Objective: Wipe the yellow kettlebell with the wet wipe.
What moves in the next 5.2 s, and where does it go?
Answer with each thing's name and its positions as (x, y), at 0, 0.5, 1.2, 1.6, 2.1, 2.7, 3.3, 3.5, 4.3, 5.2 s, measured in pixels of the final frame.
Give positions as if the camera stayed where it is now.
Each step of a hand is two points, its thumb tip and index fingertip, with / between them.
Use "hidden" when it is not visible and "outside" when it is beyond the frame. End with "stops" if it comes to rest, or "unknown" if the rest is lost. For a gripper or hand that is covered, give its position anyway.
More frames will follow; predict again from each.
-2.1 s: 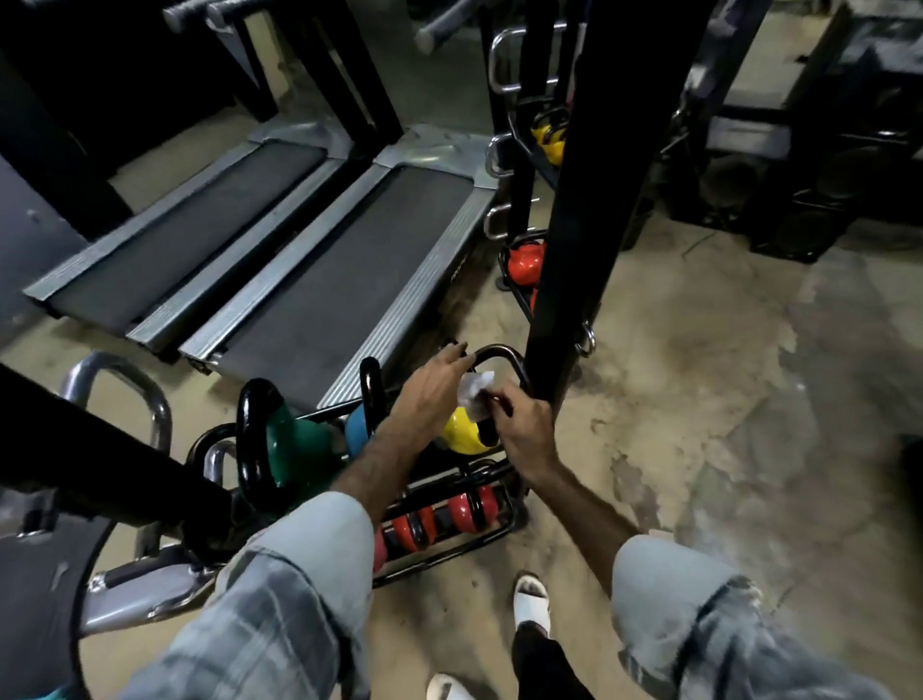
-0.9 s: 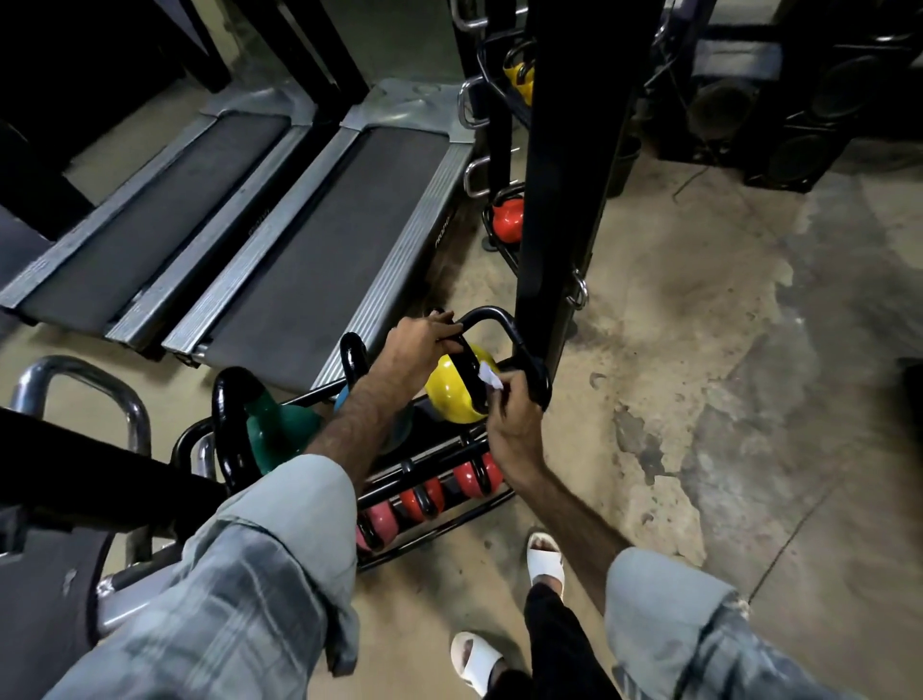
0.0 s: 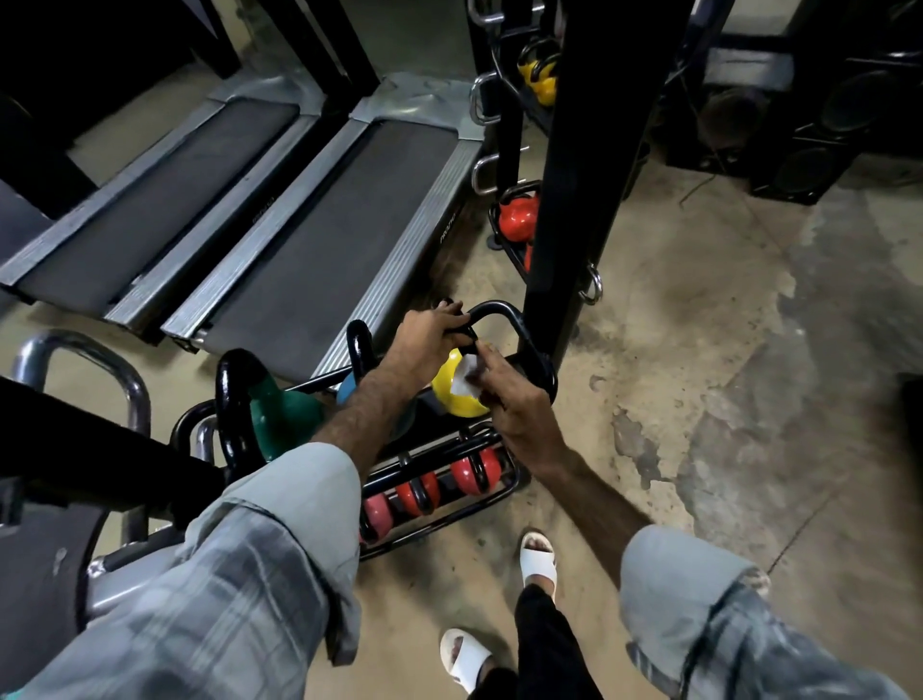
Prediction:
white wet wipe: (464, 377) (461, 387) (469, 403) (500, 368) (500, 369) (482, 341) (443, 313) (453, 325) (436, 308) (437, 311)
left hand: (464, 340)/(466, 314) (468, 341)/(468, 315) (468, 338)/(468, 312) (464, 339)/(468, 314) (463, 339)/(467, 315) (468, 358)/(467, 324) (467, 426)/(490, 380) (468, 428)/(497, 381) (466, 414)/(492, 367) (487, 412)/(472, 345)
right hand: (492, 385)/(472, 366) (474, 387)/(476, 391) (491, 412)/(485, 410) (491, 369)/(483, 377) (501, 362)/(487, 364) (492, 354)/(481, 338) (471, 325)/(448, 312) (481, 333)/(455, 324) (456, 312)/(435, 312) (467, 315)/(441, 312)

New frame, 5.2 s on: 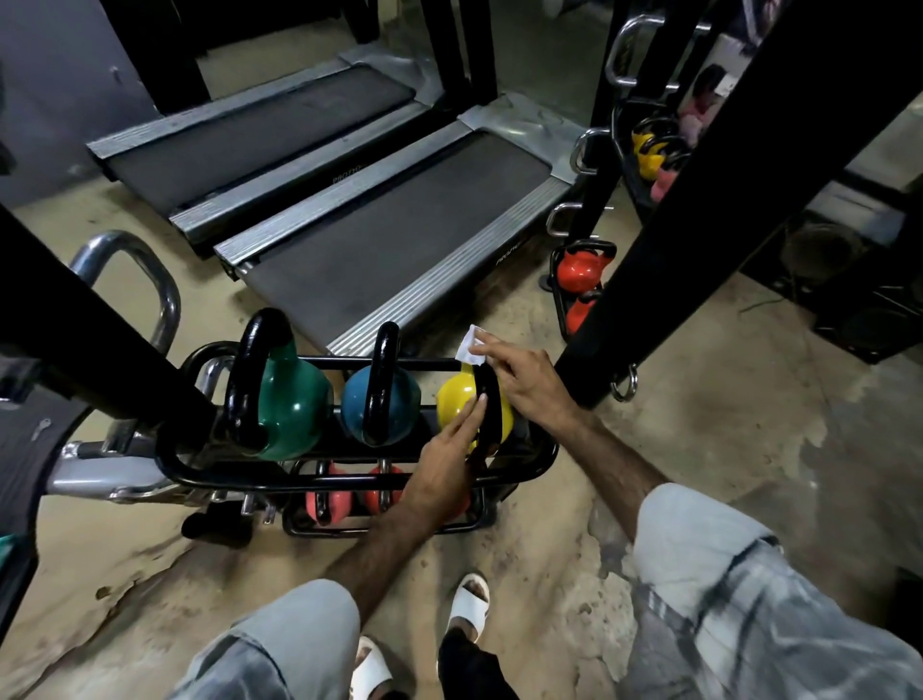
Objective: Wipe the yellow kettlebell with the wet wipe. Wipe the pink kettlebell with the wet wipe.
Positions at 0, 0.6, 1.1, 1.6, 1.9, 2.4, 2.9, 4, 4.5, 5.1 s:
white wet wipe: (470, 346) (472, 353) (466, 341) (482, 327) (462, 353) (464, 353) (499, 346) (486, 331) (494, 386) (324, 568)
left hand: (479, 459)/(490, 392) (478, 443)/(489, 387) (488, 411)/(501, 365) (488, 405)/(507, 368) (491, 410)/(506, 369) (489, 411)/(505, 370) (488, 412)/(507, 372) (466, 403)/(501, 366) (436, 421)/(438, 399) (273, 598)/(282, 584)
right hand: (496, 361)/(473, 349) (489, 357)/(470, 354) (480, 332)/(463, 338) (478, 327)/(485, 343) (493, 347)/(482, 354) (489, 344)/(480, 356) (493, 340)/(487, 352) (489, 331)/(483, 330) (514, 388)/(503, 382) (338, 565)/(331, 560)

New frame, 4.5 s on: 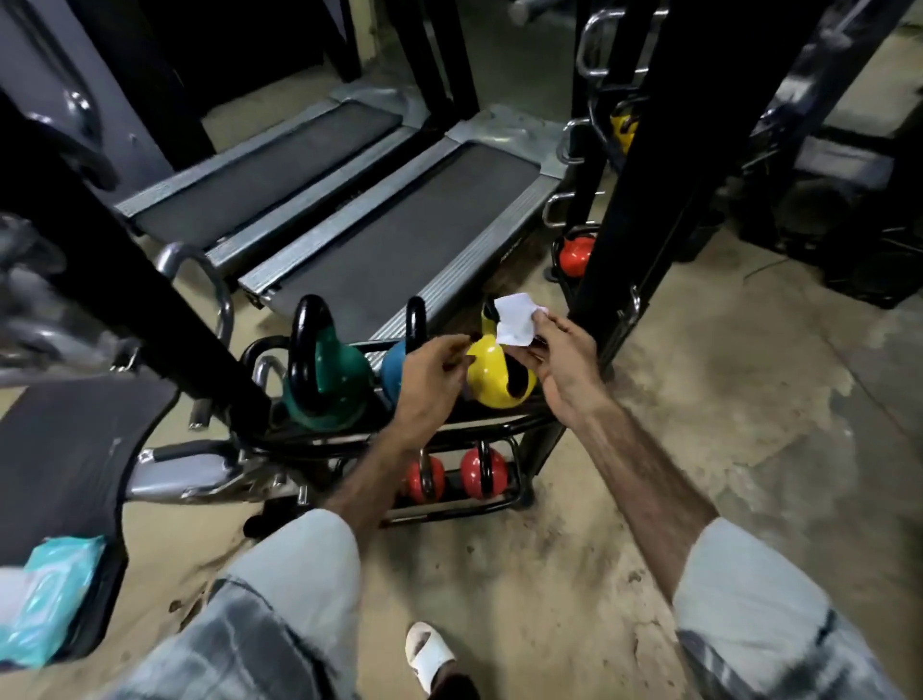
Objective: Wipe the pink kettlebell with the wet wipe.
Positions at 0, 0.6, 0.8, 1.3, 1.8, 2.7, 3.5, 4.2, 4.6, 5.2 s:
white wet wipe: (515, 319) (384, 520) (383, 500) (370, 485) (364, 504) (370, 493) (359, 507) (363, 515) (358, 510) (375, 492)
left hand: (468, 359)/(468, 340) (343, 550)/(348, 539) (347, 544)/(358, 536) (352, 499)/(359, 479) (355, 482)/(363, 471) (359, 481)/(364, 471) (361, 516)/(367, 506) (370, 514)/(363, 511) (371, 515)/(361, 515) (364, 507)/(359, 487)
right hand: (532, 317)/(522, 314) (396, 516)/(389, 513) (386, 506)/(385, 500) (378, 489)/(372, 482) (368, 519)/(364, 507) (369, 502)/(373, 492) (365, 514)/(362, 511) (363, 513)/(365, 508) (358, 509)/(360, 505) (369, 494)/(364, 496)

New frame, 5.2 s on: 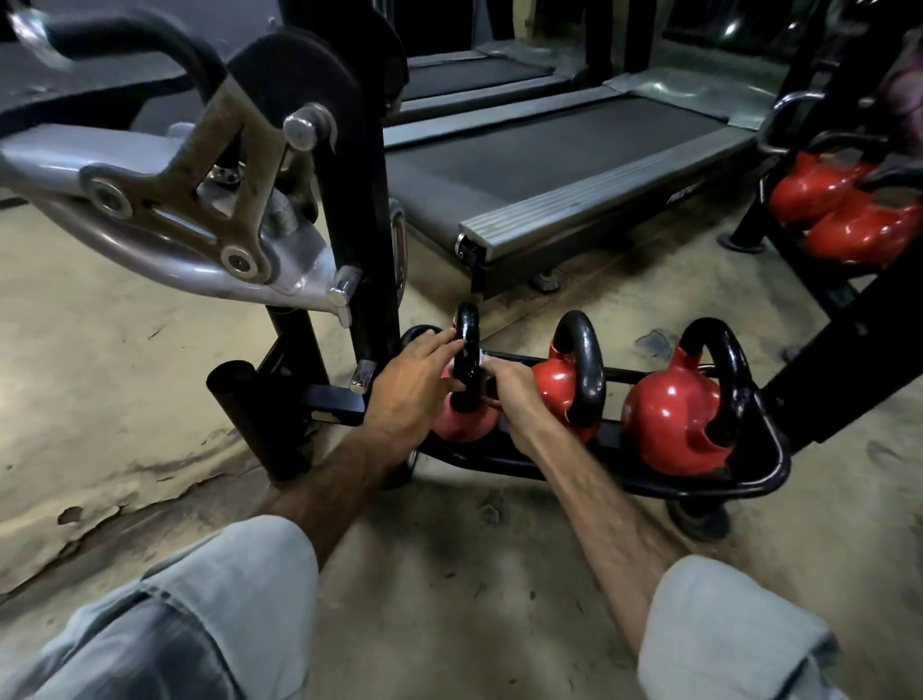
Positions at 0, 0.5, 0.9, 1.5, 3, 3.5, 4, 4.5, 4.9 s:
white wet wipe: (485, 361) (489, 369) (465, 328) (459, 338) hidden (478, 307) (483, 317) (486, 308) (479, 306)
left hand: (458, 377)/(460, 332) (444, 394)/(475, 363) (429, 414)/(470, 371) (443, 403)/(464, 387) (477, 343)/(478, 320) (479, 338)/(481, 317) (479, 342)/(481, 323) (476, 342)/(479, 320) (478, 340)/(477, 327)
right hand: (473, 358)/(458, 367) (491, 365)/(480, 365) (482, 344)/(470, 318) (478, 349)/(454, 341) (490, 311)/(454, 307) (477, 319)/(471, 326) (483, 327)/(474, 317) (483, 313)/(485, 307) (457, 305)/(455, 322)

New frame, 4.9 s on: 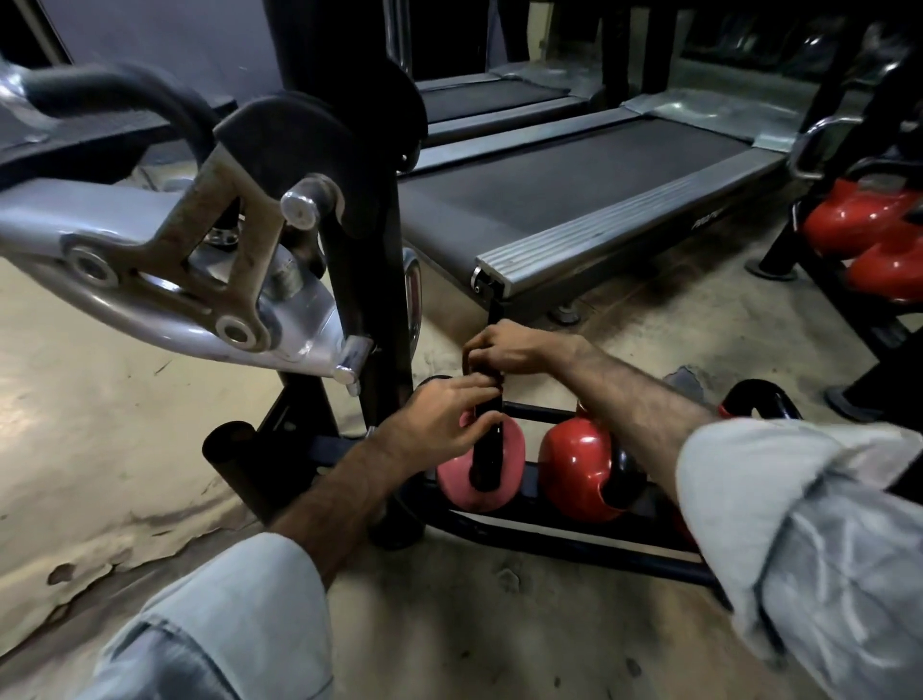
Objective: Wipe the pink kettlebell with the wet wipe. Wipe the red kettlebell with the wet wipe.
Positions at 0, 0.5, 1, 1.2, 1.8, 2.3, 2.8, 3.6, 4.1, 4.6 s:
white wet wipe: (501, 364) (491, 362) (482, 360) (479, 362) (675, 407) (653, 481) (649, 462) (619, 470) (618, 461) (617, 452)
left hand: (503, 413)/(501, 394) (501, 415)/(500, 393) (500, 432)/(495, 402) (497, 437)/(493, 403) (557, 415)/(568, 397) (614, 413)/(631, 393) (622, 421)/(632, 393) (594, 408)/(630, 396) (582, 405)/(625, 395) (581, 408)/(629, 391)
right hand: (477, 363)/(475, 380) (495, 370)/(474, 369) (493, 361)/(473, 357) (504, 383)/(484, 364) (681, 416)/(686, 397) (665, 483)/(653, 493) (655, 464)/(643, 457) (636, 486)/(615, 472) (606, 491)/(609, 472) (629, 495)/(618, 486)

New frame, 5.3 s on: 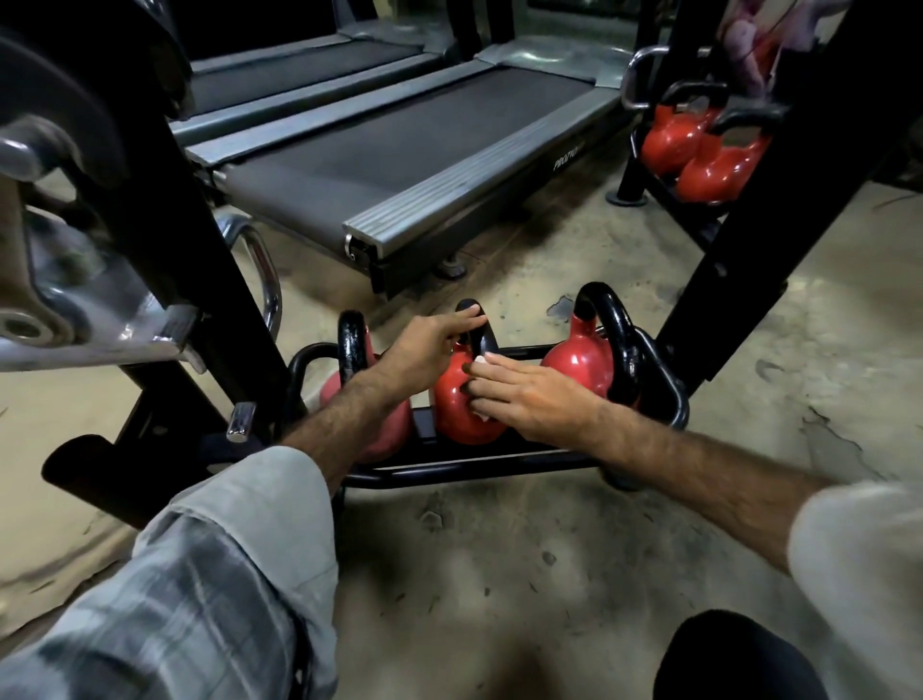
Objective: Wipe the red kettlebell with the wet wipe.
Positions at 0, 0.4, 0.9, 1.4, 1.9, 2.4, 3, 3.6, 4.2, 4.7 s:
white wet wipe: (480, 361) (498, 348) (480, 337) (473, 326) (470, 319) (467, 311) (459, 309) (476, 302) (467, 299) (465, 306)
left hand: (447, 343)/(481, 316) (455, 347)/(479, 316) (447, 404)/(496, 367) (456, 394)/(497, 365) (480, 381)/(499, 350) (486, 385)/(500, 355) (488, 376)/(507, 343) (484, 374)/(508, 348) stops
right hand: (504, 402)/(477, 397) (501, 352)/(496, 332) (493, 339)/(482, 331) (484, 323)/(479, 315) (484, 316)/(477, 310) (481, 311)/(474, 304) (464, 298)/(456, 300) (484, 308)/(476, 306) (484, 298)/(470, 303) (482, 297)/(462, 296)

